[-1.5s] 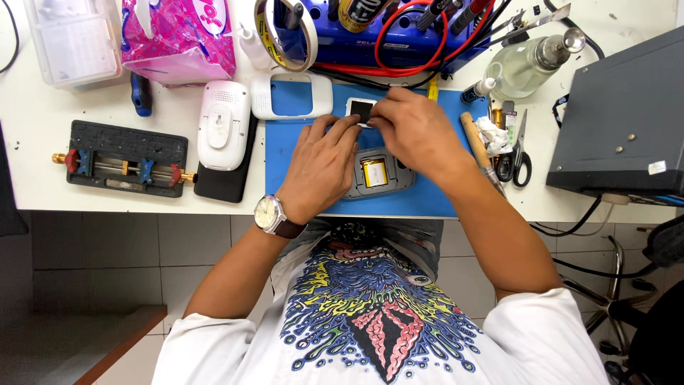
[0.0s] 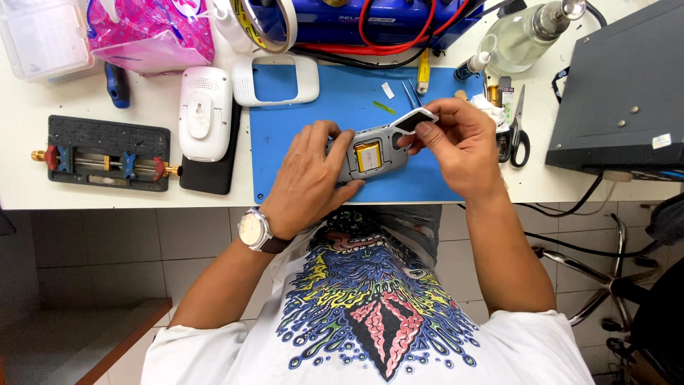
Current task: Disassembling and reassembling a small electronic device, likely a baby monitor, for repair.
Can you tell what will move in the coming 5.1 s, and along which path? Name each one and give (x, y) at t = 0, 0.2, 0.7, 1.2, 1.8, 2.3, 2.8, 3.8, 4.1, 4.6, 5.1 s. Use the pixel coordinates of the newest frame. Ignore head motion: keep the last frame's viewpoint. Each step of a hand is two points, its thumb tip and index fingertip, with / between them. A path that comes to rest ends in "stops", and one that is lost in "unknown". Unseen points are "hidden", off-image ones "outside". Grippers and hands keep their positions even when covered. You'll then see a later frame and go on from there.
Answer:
white battery cover with black padding: (414, 121) (405, 133) (399, 137) (393, 141) (395, 142) (398, 140) (392, 143) (364, 146) stops
right hand: (419, 123)/(420, 116) (419, 131)/(412, 126) (417, 131)/(407, 129) (402, 147)/(402, 128) (398, 144)/(404, 138) (399, 144)/(412, 145) (396, 145)/(406, 143) (371, 139)/(365, 128) (366, 148)/(364, 130) (365, 149)/(367, 138) (364, 153)/(365, 132)

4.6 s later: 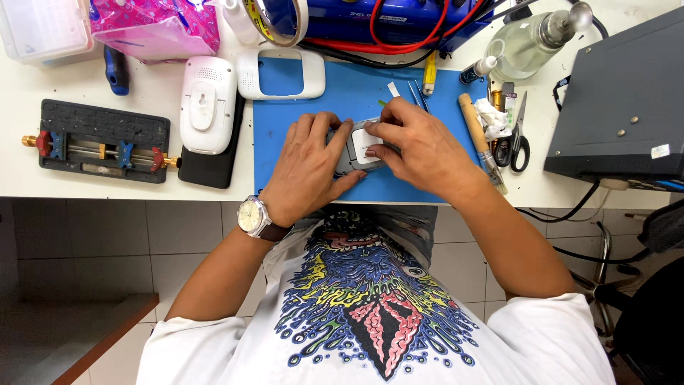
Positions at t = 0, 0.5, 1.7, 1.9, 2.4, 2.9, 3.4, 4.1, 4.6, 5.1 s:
white battery cover with black padding: (368, 145) (368, 145) (367, 145) (368, 145) (389, 134) (384, 149) (380, 140) (374, 139) (366, 140) (365, 141)
right hand: (369, 147)/(371, 135) (367, 150)/(369, 129) (364, 153)/(366, 130) (366, 154)/(364, 130) (399, 129)/(400, 111) (393, 164)/(386, 140) (379, 154)/(381, 135) (368, 155)/(376, 138) (375, 149)/(372, 140) (372, 147)/(364, 122)

